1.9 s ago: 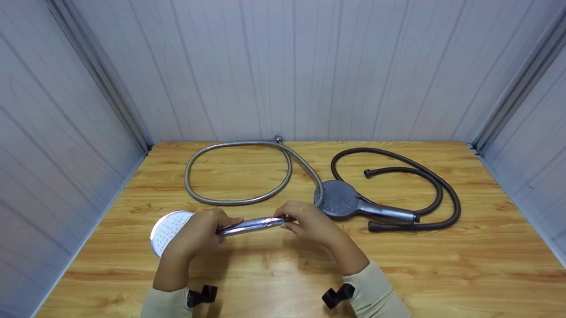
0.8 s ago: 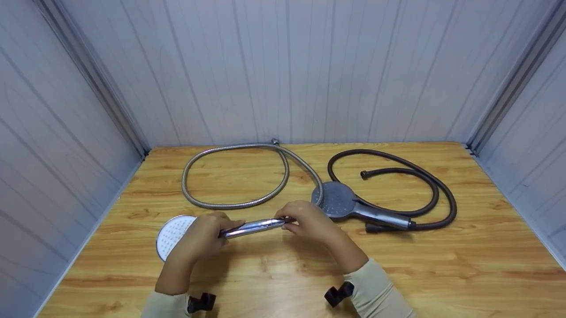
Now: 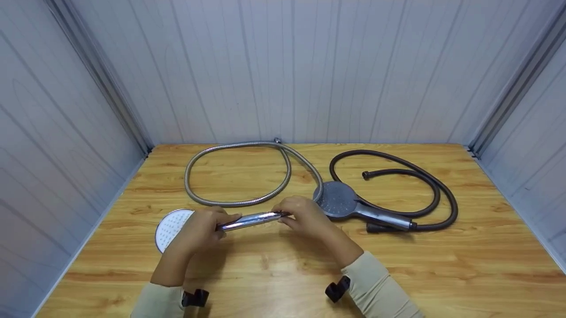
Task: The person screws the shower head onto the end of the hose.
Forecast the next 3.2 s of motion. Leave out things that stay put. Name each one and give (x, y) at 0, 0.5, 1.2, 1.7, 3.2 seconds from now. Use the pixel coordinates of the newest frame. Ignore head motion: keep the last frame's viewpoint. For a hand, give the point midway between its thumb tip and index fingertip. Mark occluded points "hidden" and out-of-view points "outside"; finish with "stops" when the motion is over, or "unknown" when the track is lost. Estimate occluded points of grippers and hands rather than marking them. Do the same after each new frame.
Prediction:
left hand: (229, 222) (226, 220) (219, 224) (219, 223) (212, 227)
right hand: (272, 214) (268, 213) (265, 215) (263, 215) (256, 219)

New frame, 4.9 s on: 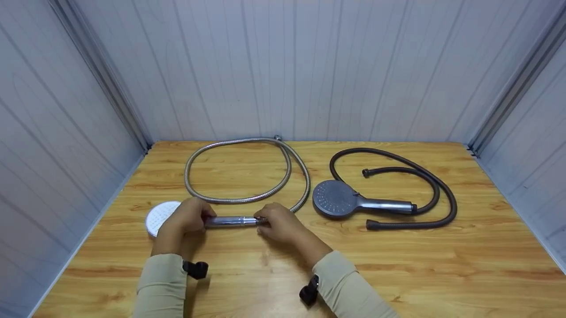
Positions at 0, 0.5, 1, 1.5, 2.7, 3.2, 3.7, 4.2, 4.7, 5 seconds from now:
left hand: (206, 222) (208, 222) (210, 214) (217, 216) (236, 214) (244, 215) (249, 216) (259, 217) (263, 217) (266, 217)
right hand: (253, 221) (259, 219) (263, 218) (265, 217) (276, 217) (284, 218) (291, 218) (302, 220) (308, 220) (311, 220)

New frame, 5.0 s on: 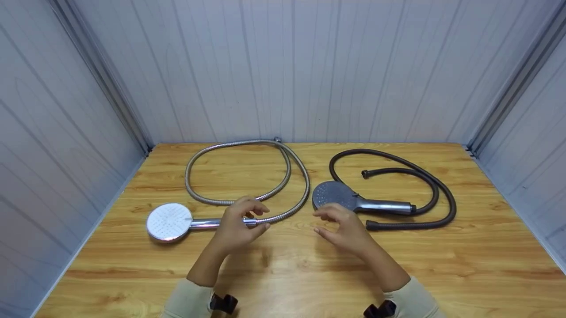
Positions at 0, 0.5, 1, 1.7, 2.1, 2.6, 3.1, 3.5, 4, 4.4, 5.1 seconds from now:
left hand: (266, 218) (273, 216) (281, 215) (290, 216) (296, 216) (304, 214) (314, 215) (321, 213) (330, 211) (340, 210) (357, 210)
right hand: (311, 221) (315, 220) (325, 219) (337, 216) (347, 216) (356, 217) (368, 216) (374, 216) (381, 214) (391, 214) (401, 216)

